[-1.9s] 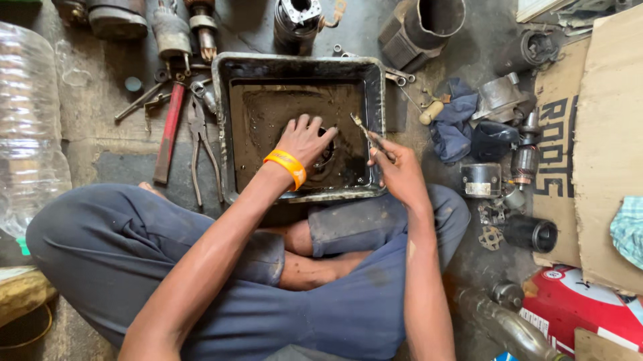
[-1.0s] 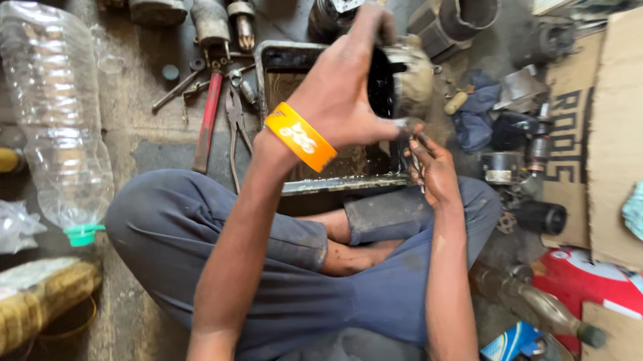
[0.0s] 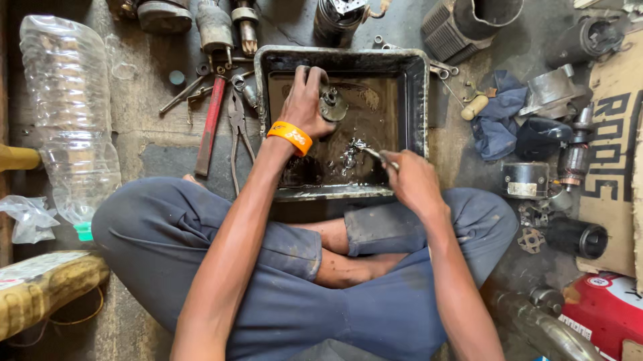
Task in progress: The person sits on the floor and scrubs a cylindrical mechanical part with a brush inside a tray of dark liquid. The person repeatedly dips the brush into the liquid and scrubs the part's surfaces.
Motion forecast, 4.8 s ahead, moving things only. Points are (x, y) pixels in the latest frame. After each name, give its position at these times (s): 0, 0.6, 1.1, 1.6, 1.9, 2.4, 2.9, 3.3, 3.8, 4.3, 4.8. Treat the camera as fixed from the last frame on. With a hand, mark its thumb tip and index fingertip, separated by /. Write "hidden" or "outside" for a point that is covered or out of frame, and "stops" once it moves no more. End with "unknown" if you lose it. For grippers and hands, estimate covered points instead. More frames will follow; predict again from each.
round metal motor end housing: (331, 104) (320, 103) (319, 100) (317, 101) (319, 106) (318, 106) (321, 108) (319, 107) (322, 112) stops
small cleaning brush: (378, 155) (348, 125) (343, 122) (337, 136) (341, 120) (342, 110) (344, 129) (345, 111) (360, 131) (382, 160) (361, 129)
left hand: (333, 120)/(322, 77) (320, 125)/(311, 77) (319, 124)/(314, 76) (316, 123)/(313, 73) (321, 127)/(313, 85) (320, 123)/(312, 83) (315, 120)/(312, 79) (318, 125)/(313, 81) (321, 130)/(315, 79) (315, 134)/(327, 74) (325, 131)/(321, 76)
right hand: (386, 168)/(381, 157) (361, 135)/(352, 125) (358, 146)/(347, 137) (353, 151)/(345, 142) (350, 144)/(345, 139) (351, 139)/(342, 127) (355, 142)/(344, 117) (356, 141)/(346, 120) (366, 147)/(359, 133) (393, 169)/(383, 157) (374, 144)/(367, 126)

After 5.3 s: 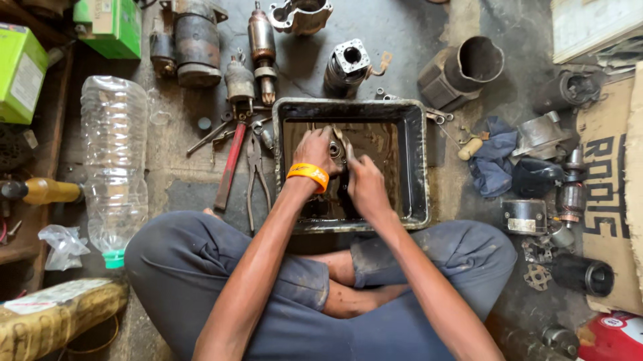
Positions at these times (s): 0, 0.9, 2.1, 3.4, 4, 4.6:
small cleaning brush: (348, 150) (366, 163) (353, 170) (383, 203) (368, 157) (357, 162)
left hand: (340, 169)/(330, 132) (335, 168)/(323, 122) (326, 165)/(328, 123) (333, 164)/(325, 123) (324, 162)/(330, 122) (324, 160)/(329, 123)
right hand: (356, 177)/(349, 160) (374, 183)/(369, 170) (364, 187)/(358, 179) (392, 210)/(386, 199) (374, 177)/(364, 170) (366, 183)/(360, 174)

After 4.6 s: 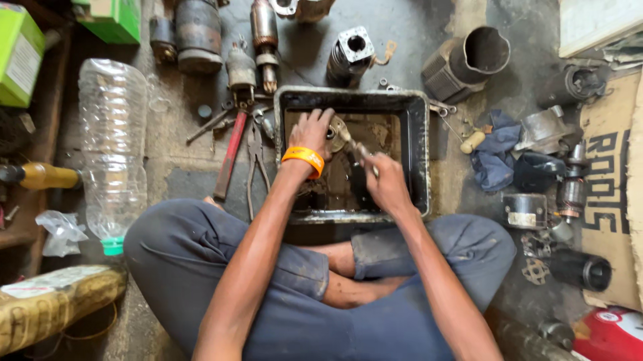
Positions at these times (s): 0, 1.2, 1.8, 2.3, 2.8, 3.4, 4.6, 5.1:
small cleaning brush: (359, 150) (351, 161) (391, 188) (355, 155) (345, 163) (344, 169) (362, 169) (361, 169)
left hand: (325, 149)/(331, 112) (328, 154)/(321, 114) (340, 156)/(319, 108) (333, 153)/(332, 107) (327, 153)/(331, 111) (321, 158)/(334, 116) (330, 164)/(327, 116) (327, 161)/(331, 117)
right hand: (367, 172)/(361, 163) (364, 169)/(353, 156) (398, 191)/(390, 184) (365, 169)/(354, 158) (355, 173)/(345, 158) (355, 178)/(345, 169) (373, 176)/(361, 161) (372, 174)/(363, 161)

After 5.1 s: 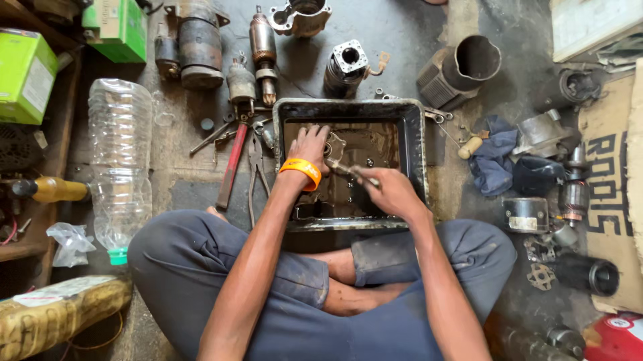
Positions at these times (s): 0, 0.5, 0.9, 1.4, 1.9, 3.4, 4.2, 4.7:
small cleaning brush: (355, 173) (360, 168) (347, 157) (376, 187) (341, 155) (342, 160) (350, 150) (334, 145)
left hand: (323, 167)/(326, 123) (325, 165)/(324, 125) (321, 165)/(320, 118) (321, 167)/(317, 118) (319, 163)/(319, 126) (325, 162)/(326, 130) (324, 158)/(325, 136) (327, 161)/(330, 129)
right hand: (365, 179)/(357, 165) (371, 176)/(361, 168) (354, 168)/(346, 157) (386, 194)/(386, 188) (352, 171)/(342, 157) (345, 171)/(343, 161) (362, 158)/(351, 151) (344, 143)/(349, 144)

